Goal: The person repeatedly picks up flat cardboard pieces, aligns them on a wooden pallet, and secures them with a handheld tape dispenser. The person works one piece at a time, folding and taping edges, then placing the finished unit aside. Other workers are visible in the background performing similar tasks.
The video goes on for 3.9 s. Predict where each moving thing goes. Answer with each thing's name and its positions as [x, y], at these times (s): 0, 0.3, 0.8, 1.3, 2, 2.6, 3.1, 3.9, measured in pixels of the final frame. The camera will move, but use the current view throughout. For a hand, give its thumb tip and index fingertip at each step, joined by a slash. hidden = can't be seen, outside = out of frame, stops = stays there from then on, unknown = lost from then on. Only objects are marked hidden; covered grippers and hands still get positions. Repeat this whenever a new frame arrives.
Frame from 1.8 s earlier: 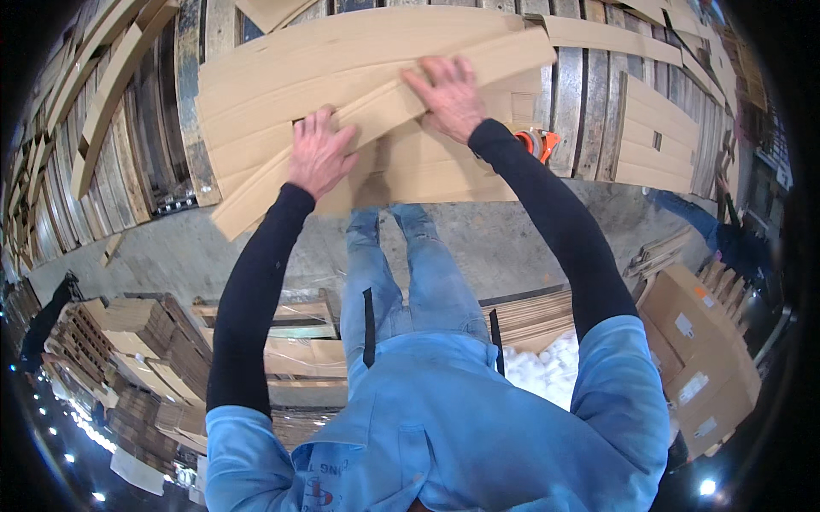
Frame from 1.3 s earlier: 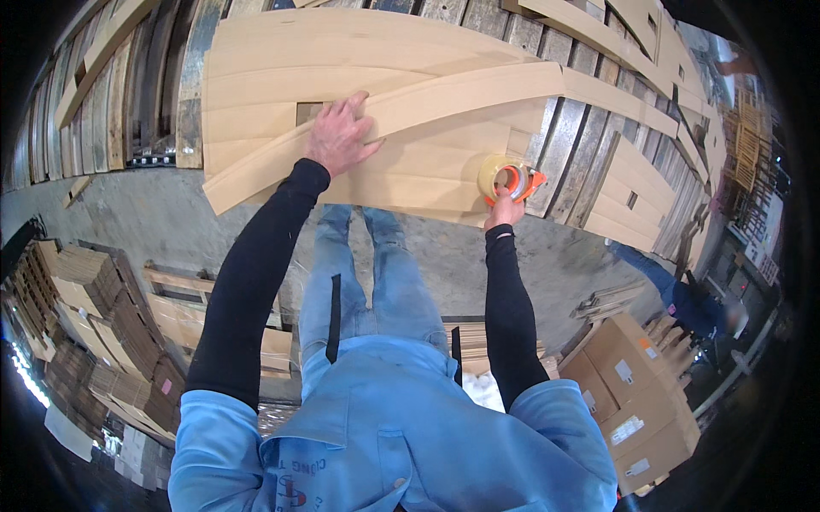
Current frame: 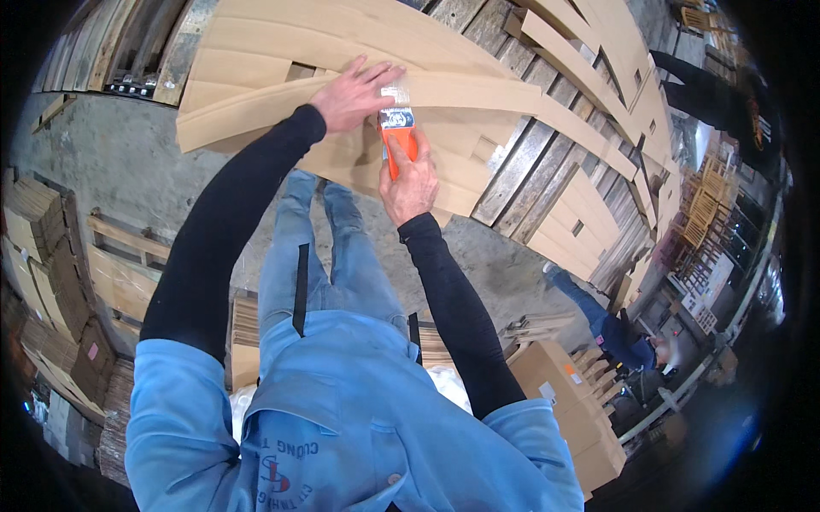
orange tape dispenser: [398, 138] [411, 118] [406, 94] [405, 130] [476, 230] [451, 249] [461, 233] [511, 197]
creased brown cardboard piece: [365, 95] [371, 82] [341, 84] [356, 83] [356, 97] hidden hidden hidden
creased brown cardboard piece: [352, 45] [352, 45] [352, 45] [352, 45] [352, 45] [352, 45] [357, 81] [373, 98]
left hand: [367, 104]/[386, 91] [361, 100]/[381, 68] [352, 111]/[350, 77] [378, 101]/[357, 68] [370, 116]/[384, 89] unknown
right hand: [389, 165]/[392, 136] [393, 147]/[394, 119] [385, 131]/[382, 100] [386, 159]/[384, 128] [470, 222]/[469, 202] [451, 240]/[463, 226] [466, 240]/[467, 232] [482, 196]/[491, 202]

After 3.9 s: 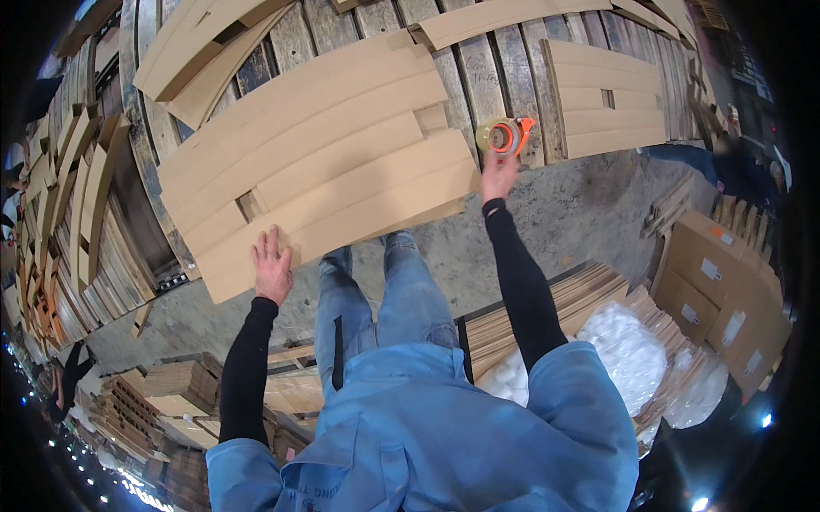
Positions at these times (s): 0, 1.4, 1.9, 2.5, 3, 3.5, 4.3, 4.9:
orange tape dispenser: [506, 136] [475, 142] [475, 142] [475, 142] [475, 142] [510, 137] [289, 152] [351, 186]
creased brown cardboard piece: [320, 166] [301, 180] [297, 172] [286, 186] [303, 183] [327, 167] [312, 163] [322, 158]
left hand: [282, 269]/[286, 252] [268, 202]/[255, 205] [285, 209]/[283, 209] [296, 220]/[294, 220] [300, 203]/[293, 187] [315, 202]/[308, 184] [320, 185]/[304, 167] [320, 182]/[309, 161]
right hand: [489, 153]/[505, 148] [383, 146]/[404, 124] [334, 125]/[307, 82] [353, 181]/[325, 169] [348, 179]/[316, 172] [512, 136]/[528, 136] [312, 158]/[304, 133] [372, 206]/[358, 184]

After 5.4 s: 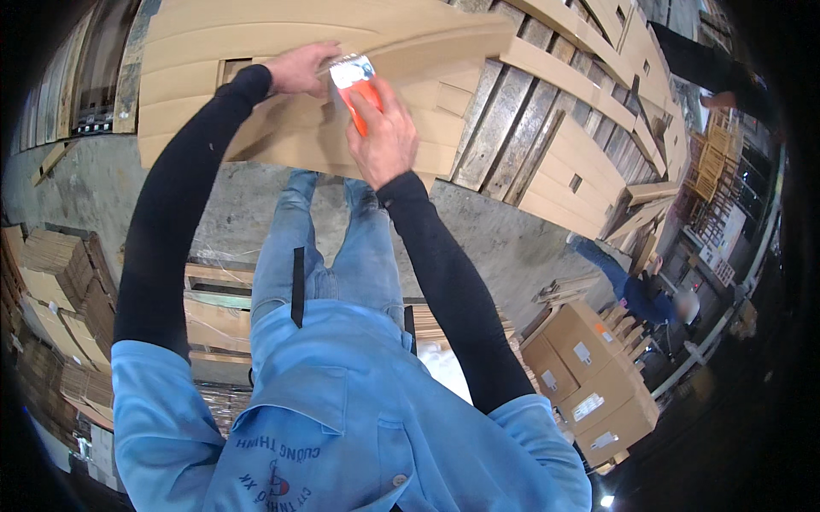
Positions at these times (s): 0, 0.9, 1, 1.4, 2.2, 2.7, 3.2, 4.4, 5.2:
orange tape dispenser: [357, 92] [366, 123] [364, 120] [353, 99] [483, 250] [465, 223] [493, 161] [503, 162] [503, 162]
creased brown cardboard piece: [327, 77] [325, 77] [326, 75] [326, 73] [198, 13] hidden hidden hidden hidden
creased brown cardboard piece: [307, 115] [307, 115] [307, 115] [307, 115] [307, 115] [300, 69] [336, 68] [322, 83] [293, 71]
left hand: [325, 90]/[339, 57] [319, 101]/[316, 72] [321, 99]/[315, 70] [358, 75]/[341, 47] [159, 28]/[173, 3] [238, 109]/[245, 71] [279, 164]/[291, 136] [289, 124]/[287, 123] [306, 117]/[304, 114]
right hand: [355, 126]/[352, 95] [366, 155]/[361, 125] [364, 154]/[359, 123] [354, 120]/[349, 101] [481, 240]/[487, 225] [475, 220]/[476, 216] [491, 165]/[491, 164] [411, 107]/[429, 90] [355, 83]/[352, 62]

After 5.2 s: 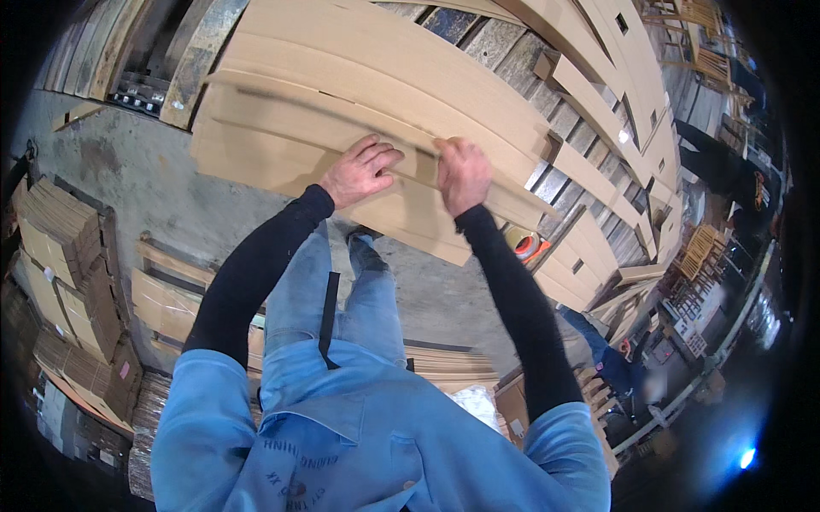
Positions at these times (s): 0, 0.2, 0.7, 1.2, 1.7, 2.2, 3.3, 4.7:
orange tape dispenser: [525, 243] [525, 243] [525, 243] [518, 240] [504, 245] [451, 189] [452, 189] [439, 222]
creased brown cardboard piece: [384, 134] [380, 141] [413, 176] [431, 176] [423, 172] [414, 171] [423, 160] [406, 158]
left hand: [380, 179]/[381, 178] [369, 206]/[383, 198] [371, 174]/[381, 167] [395, 187]/[398, 171] [403, 188]/[403, 170] [397, 188]/[405, 171] [409, 177]/[429, 142] [434, 175]/[443, 154]
right hand: [434, 161]/[438, 143] [415, 184]/[417, 153] [420, 209]/[425, 188] [510, 237]/[514, 238] [501, 256]/[524, 236] [442, 210]/[449, 184] [432, 216]/[440, 187] [432, 235]/[435, 213]

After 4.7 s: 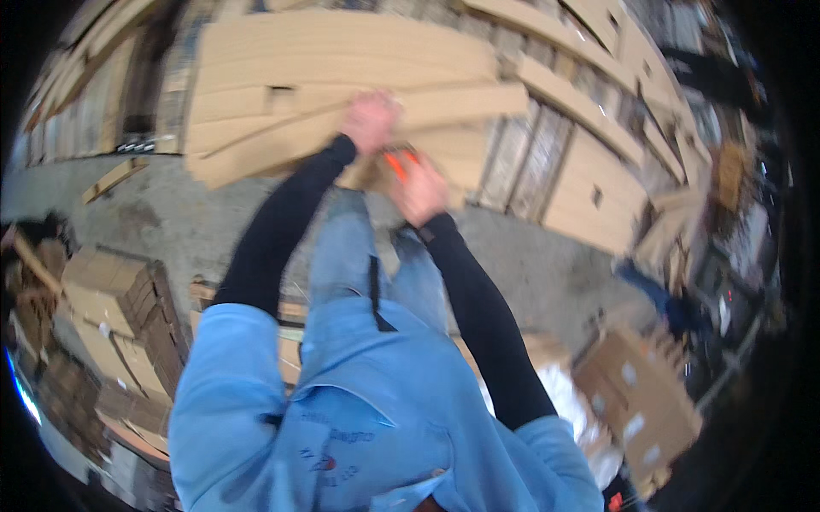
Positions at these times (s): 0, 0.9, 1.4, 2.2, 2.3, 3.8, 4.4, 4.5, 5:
orange tape dispenser: [400, 164] [484, 263] [508, 205] [516, 184] stops
creased brown cardboard piece: [333, 77] [333, 77] [360, 98] [390, 109] [393, 105] [329, 94] [349, 112] [353, 108] [331, 116]
left hand: [394, 131]/[396, 110] [160, 75]/[162, 48] [318, 188]/[329, 154] [317, 182]/[322, 166] [317, 177]/[322, 164] [338, 133]/[339, 131] [343, 141]/[342, 145] [344, 140]/[344, 142] [321, 171]/[321, 167]
right hand: [402, 181]/[399, 160] [484, 268]/[497, 255] [512, 211]/[512, 206] [465, 168]/[478, 159] [471, 168]/[481, 158] [384, 97]/[383, 67] [397, 84]/[406, 60] [386, 98]/[392, 78] [371, 145]/[346, 128]

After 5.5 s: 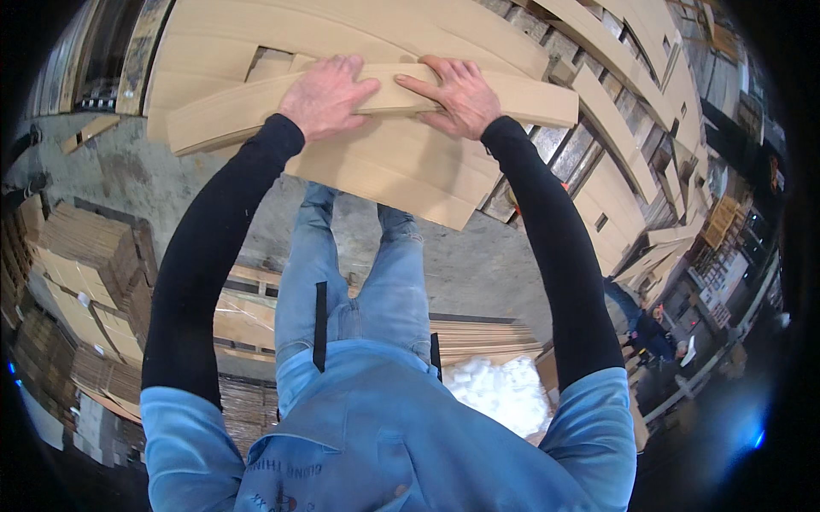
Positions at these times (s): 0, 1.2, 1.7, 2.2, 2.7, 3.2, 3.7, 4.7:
orange tape dispenser: hidden [489, 147] [401, 52] [433, 107] [401, 77] [427, 140] [409, 97] [493, 236]
creased brown cardboard piece: [382, 90] [374, 68] [373, 69] [378, 64] [367, 70] [370, 74] [367, 75] hidden
left hand: [361, 115]/[364, 85] [357, 104]/[353, 80] [362, 108]/[358, 83] [384, 80]/[400, 62] [370, 95]/[375, 42] [375, 104]/[374, 72] [397, 83]/[384, 56] [237, 54]/[240, 12]
right hand: [424, 113]/[396, 79] [508, 166]/[530, 127] [415, 75]/[408, 60] [433, 146]/[428, 112] [411, 118]/[396, 85] [432, 179]/[421, 147] [411, 127]/[401, 112] [496, 252]/[518, 236]

